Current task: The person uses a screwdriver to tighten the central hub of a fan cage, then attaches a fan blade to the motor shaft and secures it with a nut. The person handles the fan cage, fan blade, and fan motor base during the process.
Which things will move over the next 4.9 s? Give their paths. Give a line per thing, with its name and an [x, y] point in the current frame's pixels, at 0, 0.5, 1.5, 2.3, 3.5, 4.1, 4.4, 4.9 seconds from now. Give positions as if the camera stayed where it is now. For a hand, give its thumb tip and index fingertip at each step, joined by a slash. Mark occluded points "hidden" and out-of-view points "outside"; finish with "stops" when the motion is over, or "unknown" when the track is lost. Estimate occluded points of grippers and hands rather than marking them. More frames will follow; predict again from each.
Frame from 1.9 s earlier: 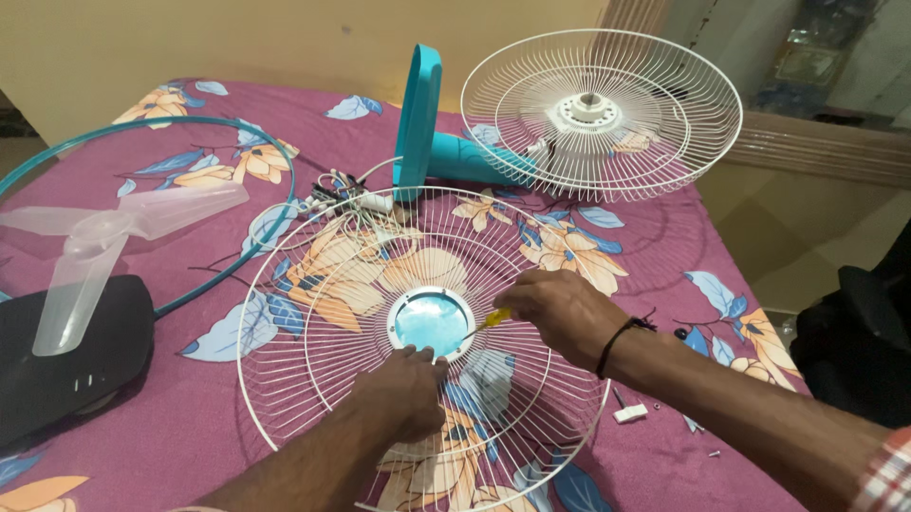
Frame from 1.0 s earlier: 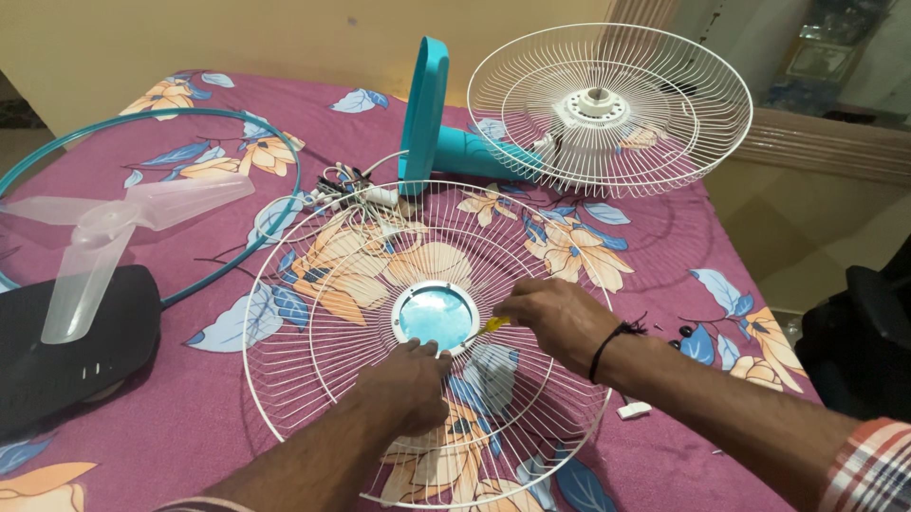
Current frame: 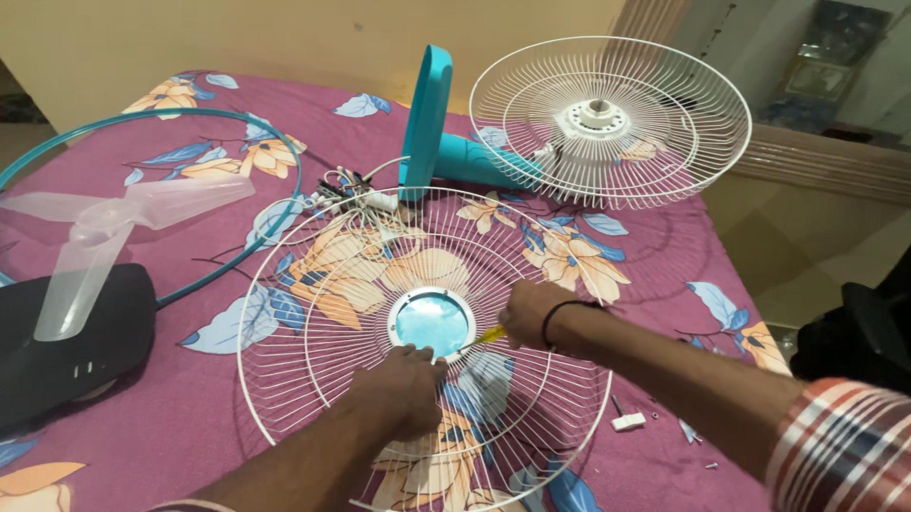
yellow-handled screwdriver: [490, 337] [528, 304] [485, 324] [469, 325] [446, 279] [438, 319] stops
left hand: [423, 405]/[441, 361] [450, 325]/[445, 295] [382, 353]/[348, 302] [418, 281]/[409, 259] [447, 284]/[434, 257] [438, 308]/[424, 303] stops
right hand: [502, 334]/[513, 337] [544, 305]/[538, 288] [505, 315]/[487, 308] [464, 310]/[488, 306] [555, 277]/[550, 263] [578, 327]/[571, 317] [575, 334]/[570, 324] [582, 343]/[578, 333]

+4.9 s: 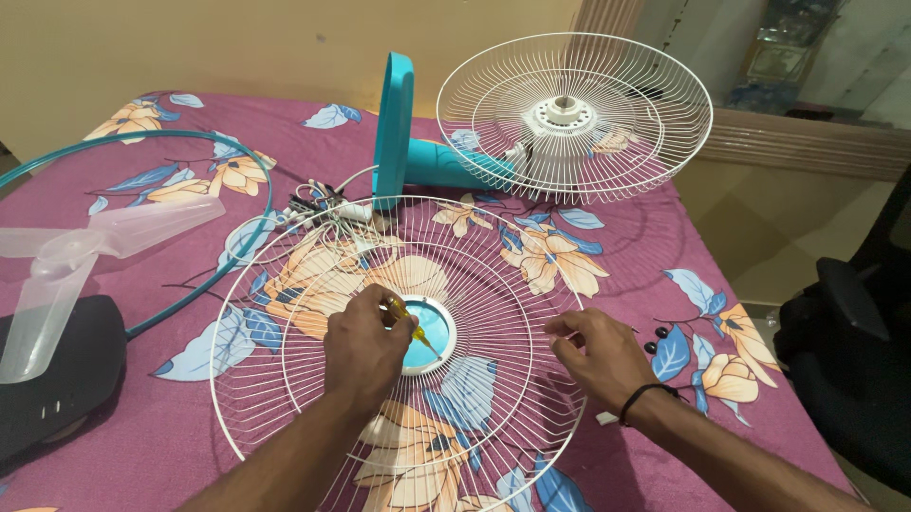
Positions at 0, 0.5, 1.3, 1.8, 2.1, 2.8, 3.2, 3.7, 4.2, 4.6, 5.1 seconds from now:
yellow-handled screwdriver: [416, 330] [447, 321] [449, 320] [443, 334] [451, 324] [467, 302] [480, 322] [469, 333] [468, 335] [453, 336] [447, 338]
white wire fan cage with blue hub: [417, 336] [417, 336] [417, 336] [407, 335] [399, 338] [404, 334] [404, 334] [402, 334] [403, 334] [405, 338] [408, 339]
left hand: [413, 319]/[399, 312] [443, 326]/[455, 317] [446, 332]/[445, 333] [352, 396]/[329, 347] [339, 408]/[324, 366] [344, 411]/[322, 365] [366, 417]/[346, 363] [367, 413]/[345, 363] [367, 416]/[343, 369] [362, 407]/[330, 347] [234, 371]/[228, 373]
right hand: [557, 341]/[554, 330] [503, 312]/[497, 294] [452, 311]/[443, 302] [459, 312]/[443, 319] [414, 331]/[422, 327] [479, 285]/[482, 299] [501, 323]/[485, 306] [490, 331]/[476, 319] [492, 329]/[476, 322] [472, 326]/[461, 325] [466, 321]/[461, 323]

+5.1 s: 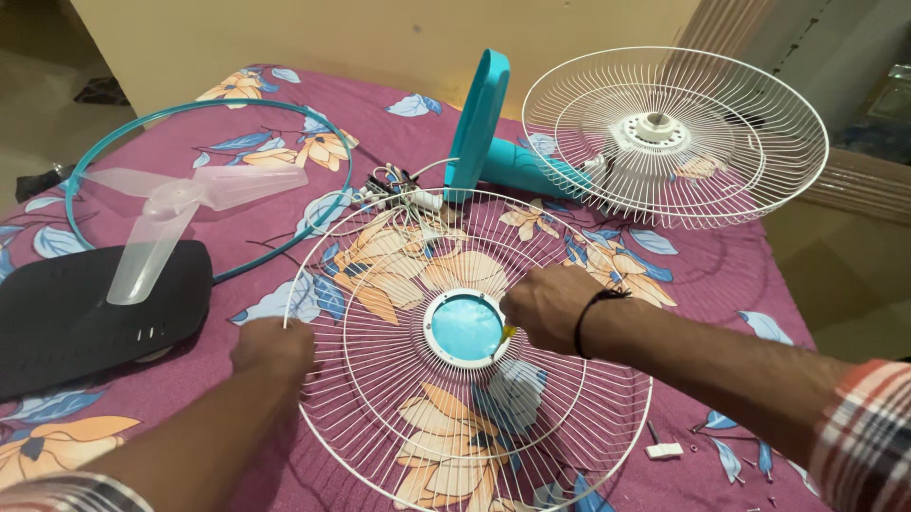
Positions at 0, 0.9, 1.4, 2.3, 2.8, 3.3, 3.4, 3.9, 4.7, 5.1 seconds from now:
yellow-handled screwdriver: [507, 334] [525, 335] [526, 335] [505, 336] [508, 332] [506, 334] [512, 335] [551, 304] [483, 312] [466, 322]
left hand: [303, 328]/[297, 329] [299, 340]/[302, 330] [300, 342]/[304, 335] [306, 340]/[307, 338] [304, 340]/[307, 336] [302, 342]/[305, 334] [301, 341]/[299, 335] [370, 304]/[370, 266] [386, 374]/[409, 317] [303, 306]/[312, 236]
right hand: [528, 321]/[523, 321] [526, 337]/[544, 331] [538, 332]/[534, 330] [519, 324]/[510, 329] [524, 314]/[517, 321] [512, 329]/[524, 313] [523, 323]/[524, 326] [560, 309]/[552, 311] [488, 318]/[495, 309] [470, 327]/[471, 312]

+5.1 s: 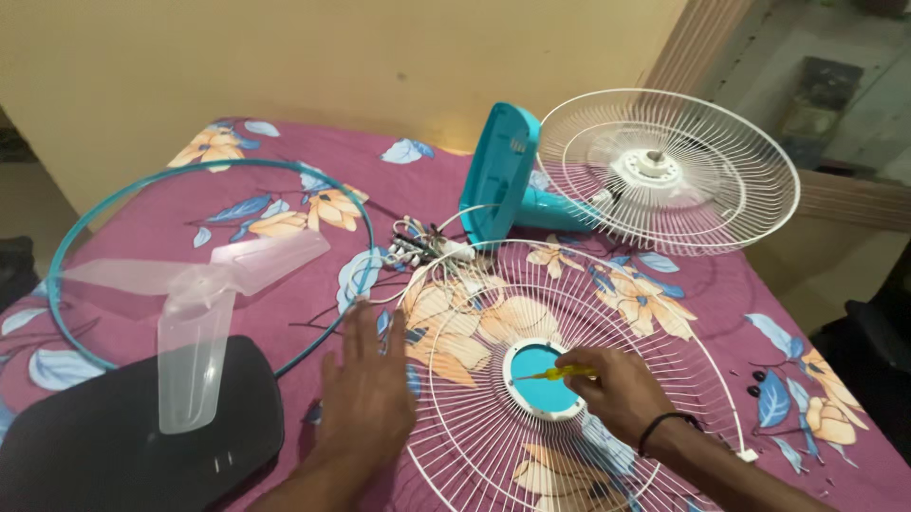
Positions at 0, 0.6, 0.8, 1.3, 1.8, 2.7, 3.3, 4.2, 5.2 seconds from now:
yellow-handled screwdriver: [557, 373] [550, 364] [551, 363] [538, 365] [529, 361] [529, 369] [543, 371] [545, 373] hidden
left hand: [398, 387]/[395, 310] [400, 401]/[376, 391] [399, 403]/[376, 389] [399, 398]/[371, 359] [392, 375]/[380, 342] [434, 371]/[437, 310] [477, 444]/[498, 410] stops
right hand: [565, 378]/[556, 361] [566, 368]/[553, 355] [566, 368]/[550, 350] [559, 362]/[546, 359] [545, 357]/[540, 352] [536, 356]/[537, 361] [552, 375]/[550, 366] [556, 380]/[552, 372] [516, 352]/[523, 345]

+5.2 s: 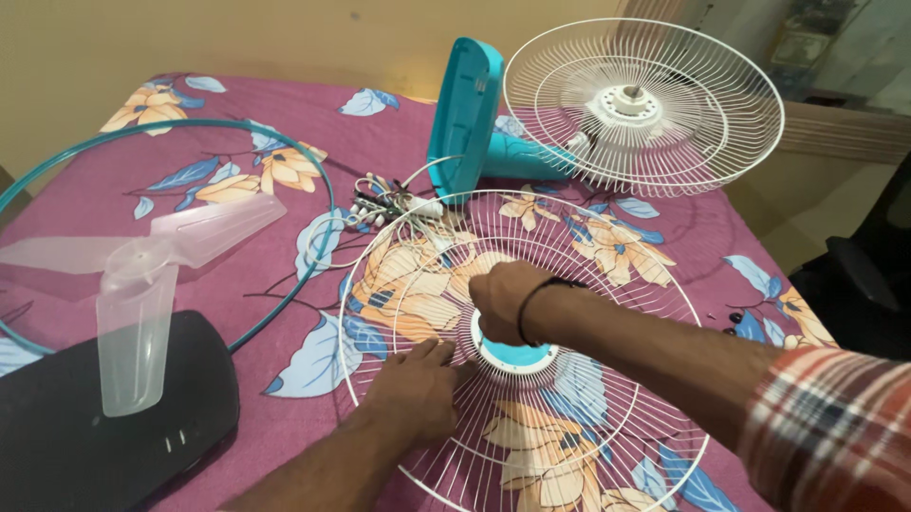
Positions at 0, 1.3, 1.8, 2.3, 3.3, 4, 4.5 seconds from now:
yellow-handled screwdriver: hidden [507, 312] [520, 330] [518, 332] [504, 335] [505, 339] [500, 342]
right hand: [488, 313]/[496, 305] [513, 318]/[517, 312] [524, 336]/[523, 329] [526, 338]/[522, 331] [502, 329]/[523, 344] [515, 330]/[514, 328] [508, 344]/[515, 343]

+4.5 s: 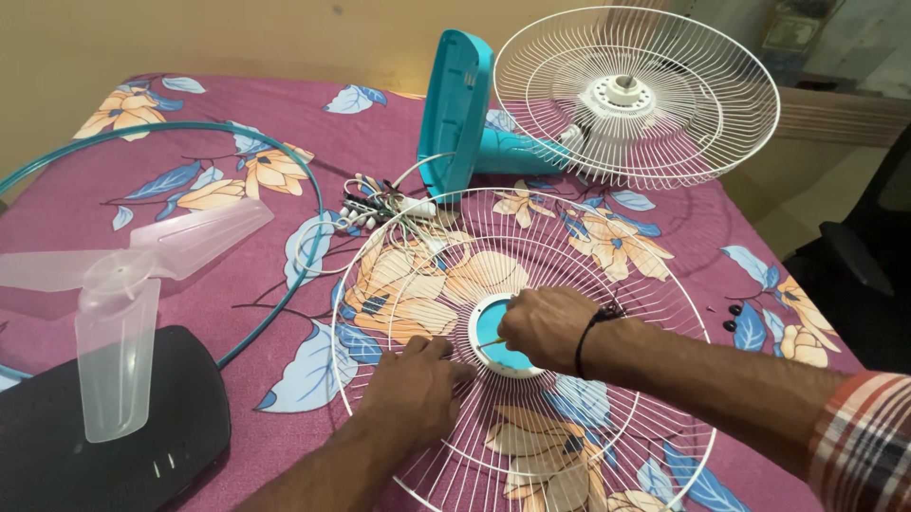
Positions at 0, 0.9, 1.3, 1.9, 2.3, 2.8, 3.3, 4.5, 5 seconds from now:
yellow-handled screwdriver: [497, 341] [496, 346] [506, 341] [502, 344] [500, 346] [524, 351] [522, 348] [484, 337] [519, 346]
left hand: [451, 402]/[469, 377] [449, 398]/[467, 379] [452, 398]/[467, 379] [452, 402]/[468, 378] [452, 400]/[465, 383] [453, 407]/[466, 351] [453, 409]/[469, 359] [446, 394]/[454, 368] [451, 391]/[469, 371]
right hand: [506, 344]/[512, 342] [500, 349]/[516, 363] [517, 351]/[516, 344] [513, 351]/[522, 343] [504, 352]/[507, 348] [539, 355]/[534, 343] [533, 350]/[525, 341] [493, 313]/[499, 299] [531, 334]/[535, 366]

